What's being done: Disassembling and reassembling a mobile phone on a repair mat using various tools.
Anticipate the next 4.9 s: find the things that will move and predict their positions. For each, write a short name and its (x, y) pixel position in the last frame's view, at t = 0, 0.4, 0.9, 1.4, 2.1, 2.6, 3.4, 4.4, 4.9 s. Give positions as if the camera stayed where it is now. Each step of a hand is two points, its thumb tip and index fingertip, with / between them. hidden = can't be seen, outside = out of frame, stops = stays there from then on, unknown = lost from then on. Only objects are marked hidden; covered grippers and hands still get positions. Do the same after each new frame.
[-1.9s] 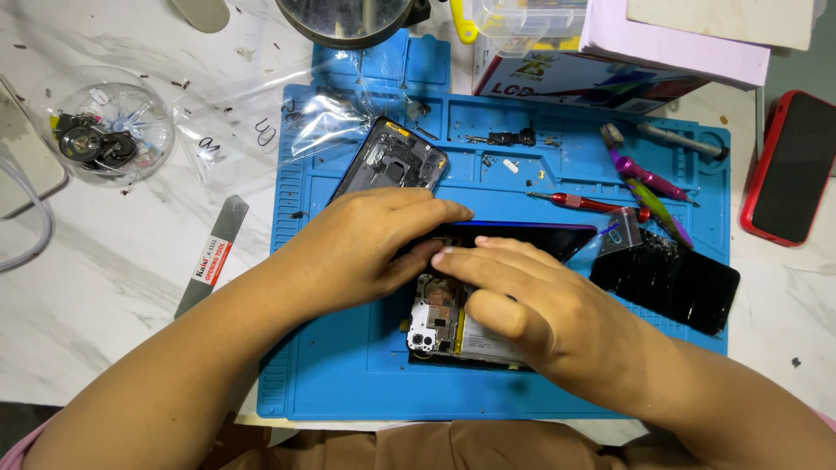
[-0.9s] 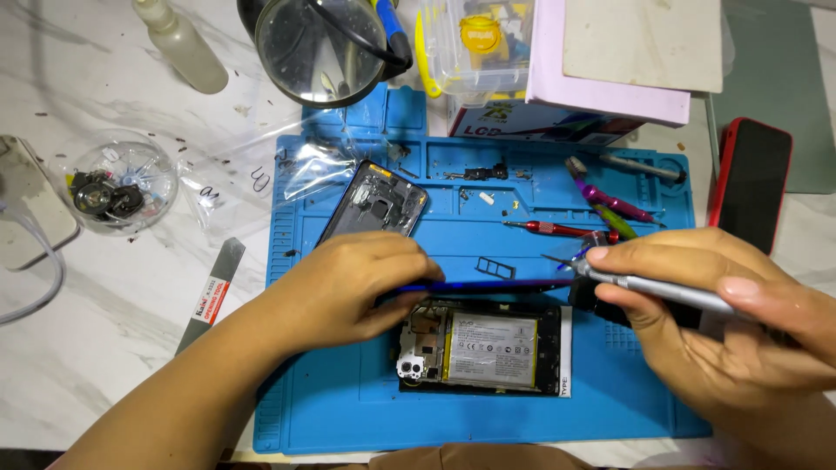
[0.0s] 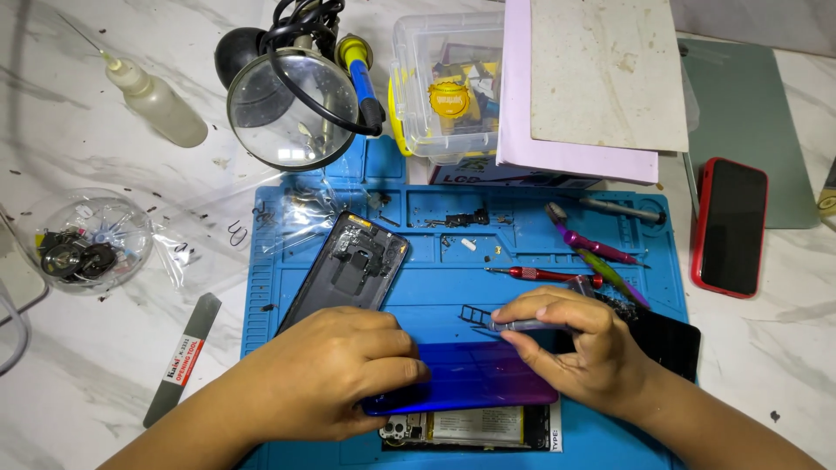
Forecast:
blue-purple phone back cover: (460, 377) (460, 380) (460, 378) (454, 342) (453, 332) (456, 335) stops
silver precision screwdriver: (525, 325) (510, 336) (512, 332) (565, 407) (468, 389) (468, 388) (472, 385) (453, 447) outside
left hand: (404, 411)/(418, 375) (407, 409)/(419, 376) (406, 415)/(418, 375) (398, 344)/(415, 327) (397, 334)/(414, 317) (397, 335)/(417, 317) (392, 342)/(417, 318) (392, 344)/(417, 321) (393, 351)/(419, 324)
right hand: (506, 344)/(541, 319) (490, 358)/(522, 330) (494, 352)/(529, 328) (543, 433)/(625, 394) (460, 417)/(482, 366) (461, 415)/(483, 362) (463, 413)/(486, 360) (446, 457)/(461, 449) outside

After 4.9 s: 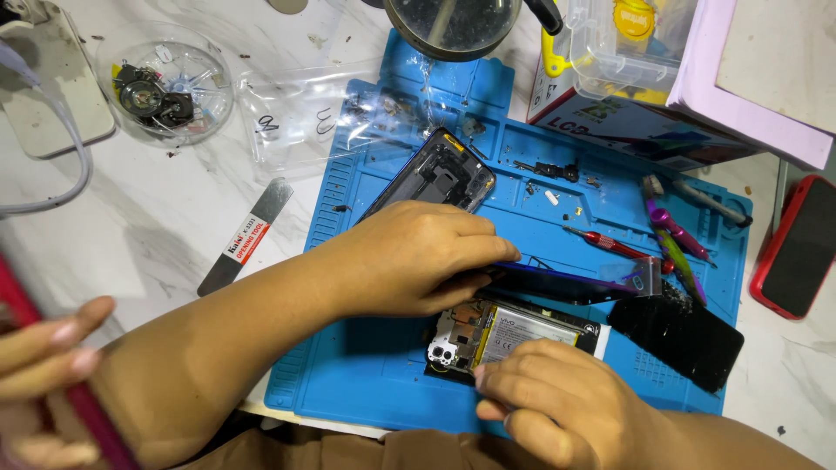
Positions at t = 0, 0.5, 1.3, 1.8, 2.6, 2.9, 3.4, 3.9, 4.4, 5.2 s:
blue-purple phone back cover: (551, 283) (544, 285) (545, 279) (542, 278) (540, 275) (542, 280) (546, 282) (549, 282) (545, 280) (547, 317)
silver precision screwdriver: (507, 413) (493, 387) (513, 448) (494, 405) (495, 402) (490, 405) (495, 396) (499, 398) (582, 388) (689, 252)
left hand: (475, 280)/(513, 259) (480, 286)/(515, 259) (482, 286)/(512, 254) (478, 281)/(505, 252) (473, 284)/(502, 249) (479, 286)/(508, 253) (481, 287)/(510, 257) (480, 289)/(510, 257) (478, 287)/(509, 257) (510, 334)/(499, 307)
right hand: (484, 418)/(515, 417) (489, 411)/(523, 419) (487, 447)/(451, 399) (481, 414)/(506, 422) (477, 407)/(472, 380) (462, 414)/(513, 412) (500, 414)/(468, 364) (482, 405)/(507, 404) (556, 397)/(635, 400) (641, 269)/(749, 245)

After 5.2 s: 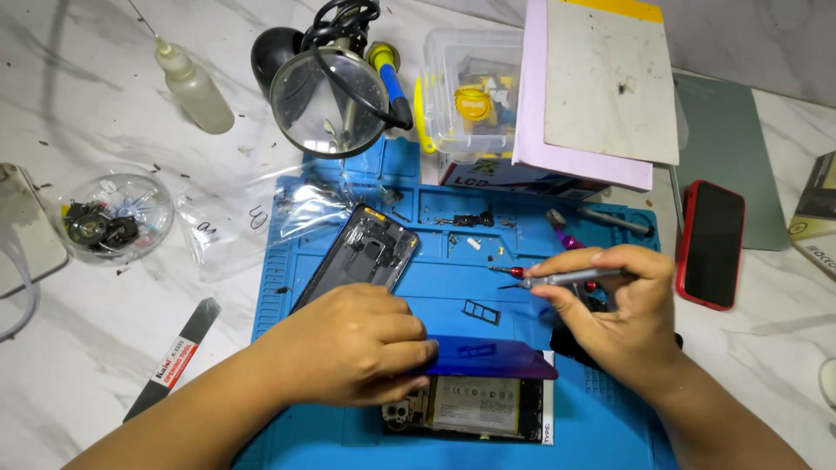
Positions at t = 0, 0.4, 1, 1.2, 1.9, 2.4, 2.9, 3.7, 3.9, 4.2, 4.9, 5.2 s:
blue-purple phone back cover: (465, 356) (469, 354) (465, 355) (464, 340) (453, 310) (452, 312) (455, 312) (454, 313) (453, 312) (453, 313) (457, 313) (466, 318)
silver precision screwdriver: (567, 277) (531, 291) (536, 287) (587, 297) (495, 403) (486, 413) (487, 417) (464, 391) (467, 391) (466, 392) (445, 410) (426, 410)
left hand: (433, 379)/(423, 355) (431, 387)/(427, 356) (430, 383)/(427, 351) (430, 352)/(428, 333) (408, 305)/(416, 286) (410, 305)/(415, 287) (412, 309)/(416, 288) (410, 310)/(414, 289) (410, 310)/(414, 289) (411, 311)/(415, 290) (413, 307)/(421, 288) (415, 313)/(422, 293)
right hand: (539, 297)/(603, 264) (506, 314)/(543, 282) (510, 308)/(541, 267) (553, 321)/(635, 289) (465, 407)/(463, 390) (497, 409)/(449, 396) (499, 427)/(448, 403) (451, 407)/(483, 385) (453, 406)/(484, 383) (452, 407)/(483, 388) (449, 435)/(457, 417) (412, 424)/(438, 419)

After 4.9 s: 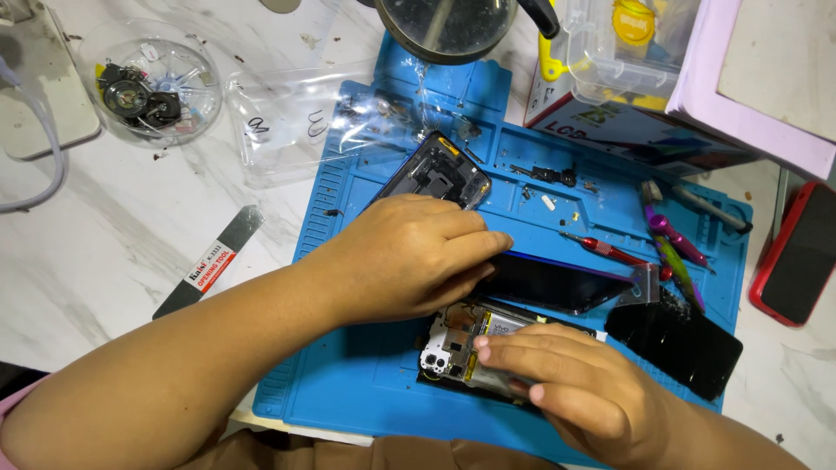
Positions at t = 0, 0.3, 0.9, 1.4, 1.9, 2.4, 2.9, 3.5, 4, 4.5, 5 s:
blue-purple phone back cover: (543, 281) (548, 288) (547, 294) (548, 300) (554, 304) (552, 299) (549, 293) (554, 291) (552, 303) (551, 311) (542, 314)
silver precision screwdriver: (520, 385) (497, 380) (497, 389) hidden hidden hidden hidden outside outside (386, 396) (453, 445)
left hand: (492, 264)/(504, 244) (489, 270)/(502, 250) (489, 273)/(505, 249) (490, 276)/(505, 253) (492, 275)/(512, 260) (490, 280)/(511, 259) (486, 275)/(509, 256) (489, 277)/(519, 255) (484, 276)/(507, 255) (490, 278)/(505, 264) (487, 286)/(501, 268)
right hand: (513, 409)/(544, 399) (474, 390)/(513, 394) (468, 395)/(511, 406) (505, 411)/(507, 403) (488, 435)/(491, 416) (521, 419)/(515, 406) (512, 383)/(494, 395) outside outside (376, 399)/(402, 403) (435, 449)/(460, 460)

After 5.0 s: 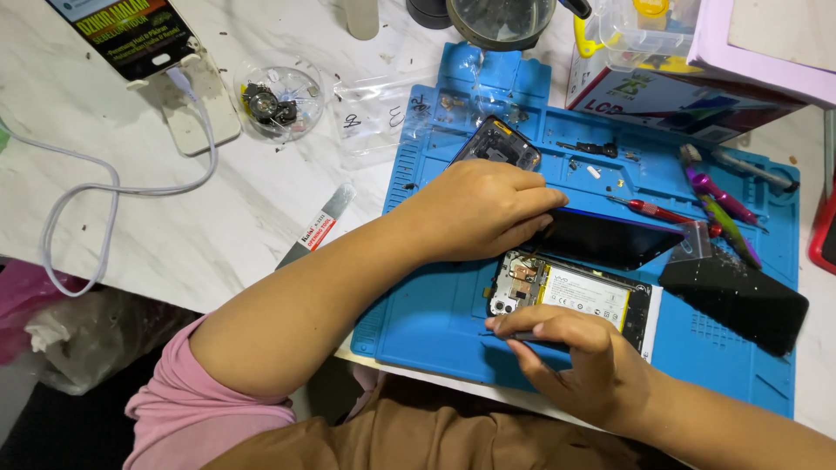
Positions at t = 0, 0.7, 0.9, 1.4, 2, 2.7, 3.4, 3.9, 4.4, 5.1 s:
blue-purple phone back cover: (597, 238) (598, 238) (596, 235) (597, 228) stops
silver precision screwdriver: (529, 337) (528, 340) (571, 340) (766, 345) (743, 313) (745, 319) (686, 359) (710, 342) (762, 337) (759, 315)
right hand: (512, 352)/(538, 336) (514, 355)/(545, 345) (553, 359)/(595, 335) (738, 346)/(827, 358) (715, 319)/(790, 317) (714, 323)/(793, 324) (655, 343)/(690, 299) (680, 330)/(650, 306) (738, 331)/(682, 312) (719, 320)/outside

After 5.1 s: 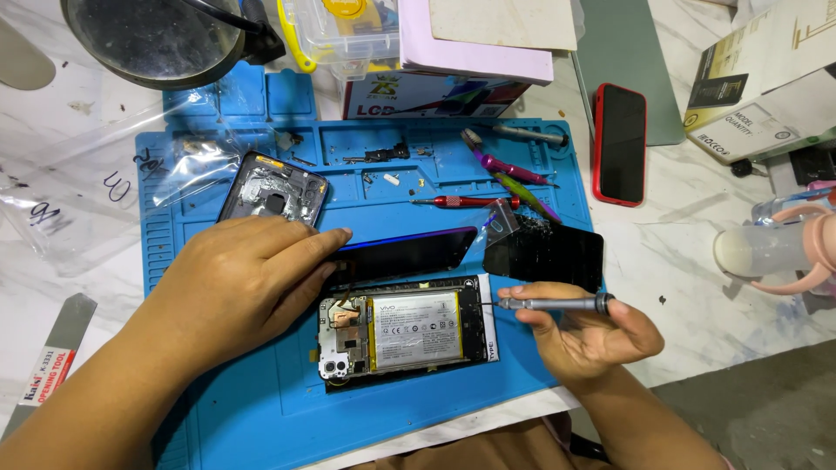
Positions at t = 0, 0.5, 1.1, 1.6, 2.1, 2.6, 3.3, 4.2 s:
silver precision screwdriver: (549, 304) (535, 302) (526, 316) (523, 302) (497, 322) (509, 315) (507, 322) (496, 316)
right hand: (525, 313)/(602, 317) (510, 312)/(583, 311) (502, 324)/(506, 304) (485, 320)/(566, 310) (488, 320)/(520, 326) (472, 322)/(559, 328) (469, 330)/(547, 335) (483, 316)/(519, 319)

